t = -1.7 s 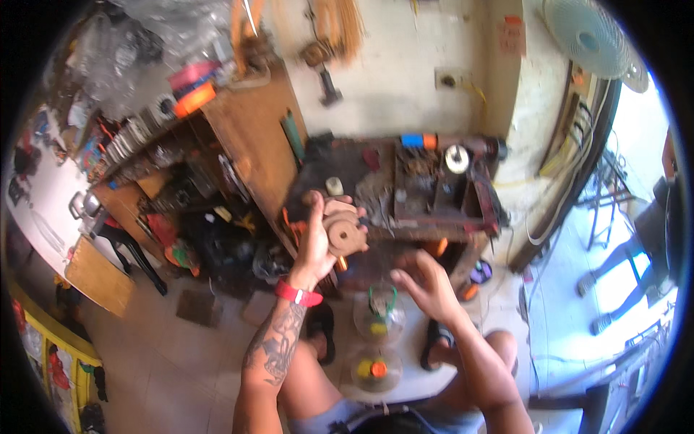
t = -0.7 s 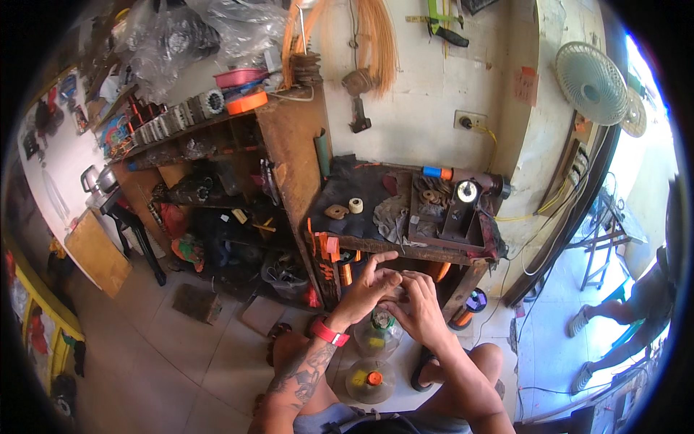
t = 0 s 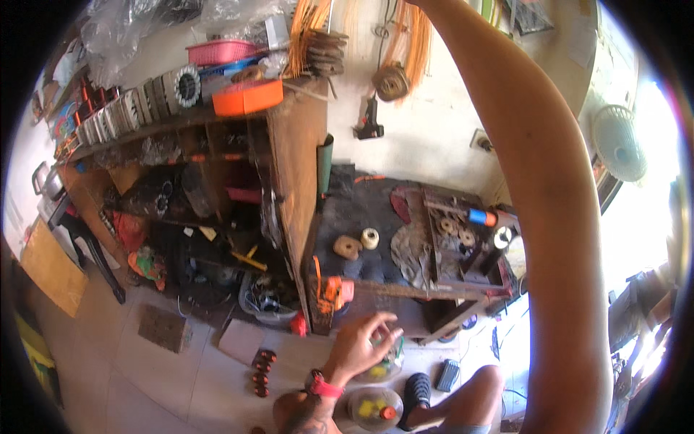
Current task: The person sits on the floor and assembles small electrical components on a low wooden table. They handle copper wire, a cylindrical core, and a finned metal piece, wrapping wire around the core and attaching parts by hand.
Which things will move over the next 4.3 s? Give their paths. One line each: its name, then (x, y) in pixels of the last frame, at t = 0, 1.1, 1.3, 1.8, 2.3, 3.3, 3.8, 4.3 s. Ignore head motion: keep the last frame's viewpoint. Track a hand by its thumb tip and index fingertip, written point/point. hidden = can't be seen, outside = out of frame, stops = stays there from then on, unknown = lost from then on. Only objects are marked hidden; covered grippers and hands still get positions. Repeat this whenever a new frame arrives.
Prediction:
left hand: (397, 331)/(390, 316) (397, 320)/(393, 313) (396, 320)/(392, 314) (394, 320)/(390, 314) (398, 323)/(396, 314) (421, 339)/(418, 331) (434, 276)/(428, 265) (445, 234)/(442, 215)
right hand: outside outside outside outside outside (468, 87)/(469, 70) (514, 306)/(503, 296) (498, 303)/(489, 297)

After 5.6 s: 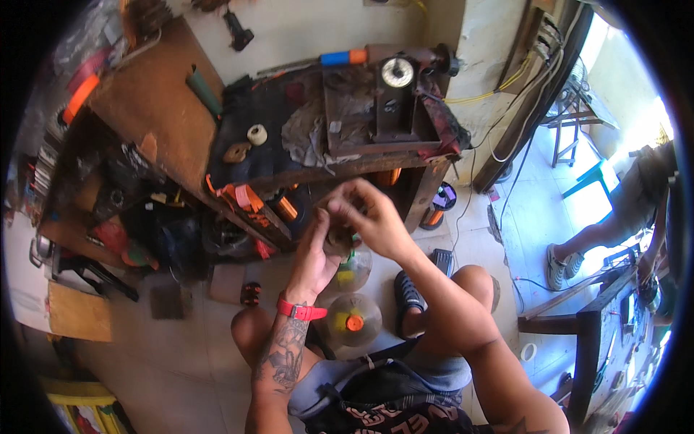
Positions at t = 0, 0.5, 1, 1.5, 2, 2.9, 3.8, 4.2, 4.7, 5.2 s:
finned stack of brown coil-former plates: (339, 233) (312, 221) (317, 221) (322, 223) (318, 246) (276, 237) (296, 236) (316, 246) stops
left hand: (318, 210)/(339, 197) (310, 226)/(315, 193) (313, 221)/(316, 195) (310, 223)/(317, 192) (291, 215)/(327, 208) (256, 216)/(283, 208) (309, 225)/(318, 205) (293, 219)/(321, 200) (319, 244)/(330, 207) (333, 258)/(333, 210)
right hand: (333, 203)/(337, 193) (346, 194)/(348, 183) (332, 232)/(336, 207) (334, 244)/(342, 221) (334, 271)/(332, 244) (360, 91)/(368, 81) (315, 259)/(296, 188) (322, 267)/(303, 184) (325, 270)/(303, 190) (330, 266)/(302, 204)

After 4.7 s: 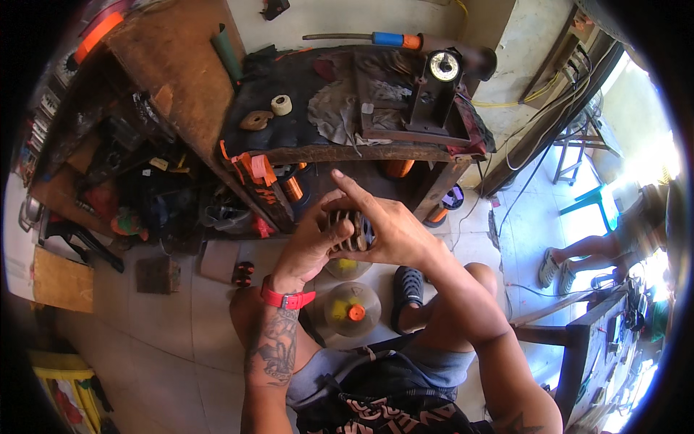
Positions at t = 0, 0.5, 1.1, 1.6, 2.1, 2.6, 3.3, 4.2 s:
finned stack of brown coil-former plates: (348, 230) (340, 227) (279, 60) (311, 48) (350, 46) (359, 45) (347, 45) (342, 47)
brown wooden end plate: (256, 119) (256, 119) (256, 119) (256, 119) (277, 81) (306, 38) (333, 38) (327, 41)
left hand: (347, 226)/(353, 189) (359, 242)/(355, 193) (283, 54)/(290, 53) (317, 38)/(320, 34) (287, 112)/(260, 96) (300, 47)/(312, 44) (296, 84)/(290, 75) (316, 12)/(318, 28)
right hand: (343, 255)/(338, 166) (348, 251)/(333, 181) (368, 215)/(390, 131) (292, 58)/(285, 13) (336, 60)/(325, 21) (348, 61)/(350, 21) (340, 60)/(339, 16) (340, 63)/(336, 18)

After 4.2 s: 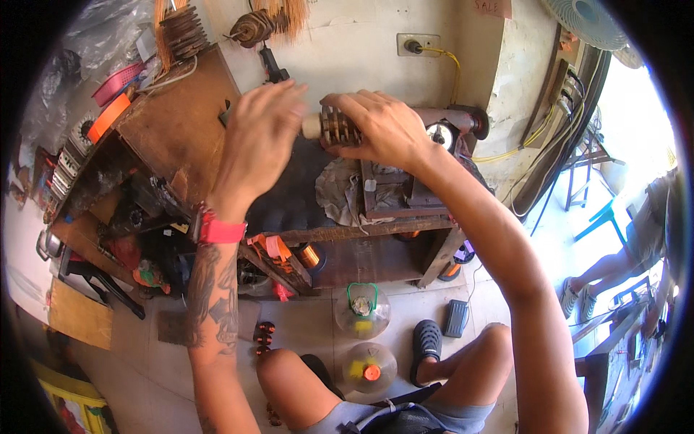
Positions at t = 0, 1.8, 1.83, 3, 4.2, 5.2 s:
clear plastic jug with orange cap: (369, 368) (369, 368) (369, 368) (369, 368) (361, 363) (279, 326)
left hand: (305, 109)/(313, 116) (354, 128)/(357, 108) (353, 128)/(357, 108) (320, 108)/(319, 130) (357, 380)/(358, 365) (271, 311)/(271, 295)
right hand: (339, 146)/(330, 100) (361, 147)/(351, 106) (361, 146)/(351, 106) (481, 104)/(482, 106) (380, 339)/(379, 354) (307, 345)/(313, 335)

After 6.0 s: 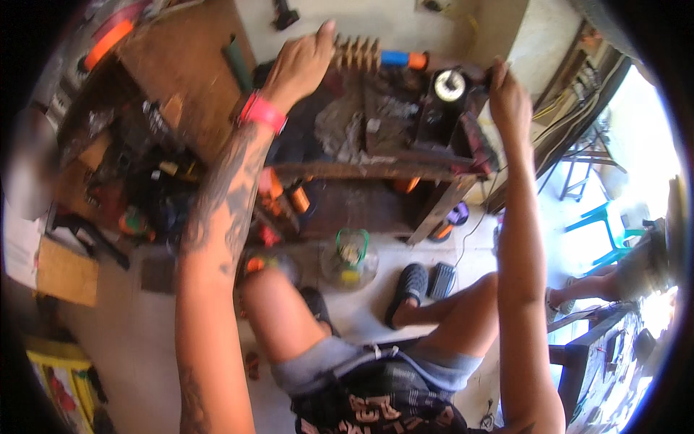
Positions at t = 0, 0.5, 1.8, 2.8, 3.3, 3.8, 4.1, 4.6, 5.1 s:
small orange strip: hidden hidden (310, 187) (341, 28) hidden hidden hidden hidden hidden
thin copper wire: hidden hidden hidden (324, 49) (360, 43) (394, 64) (398, 59) (385, 71) (385, 61)
left hand: (333, 26)/(320, 51) (215, 149)/(217, 145) (279, 225)/(310, 179) (325, 55)/(332, 44) (330, 57)/(331, 42) (371, 77)/(378, 40) (370, 77)/(383, 53) (370, 70)/(380, 53) (375, 51)/(381, 55)
right hand: (497, 63)/(494, 67) (495, 67)/(493, 52) (321, 201)/(316, 172) (330, 47)/(339, 43) (395, 26)/(394, 19) (418, 68)/(414, 54) (415, 64)/(417, 53) (389, 67)/(384, 76) (394, 64)/(412, 66)

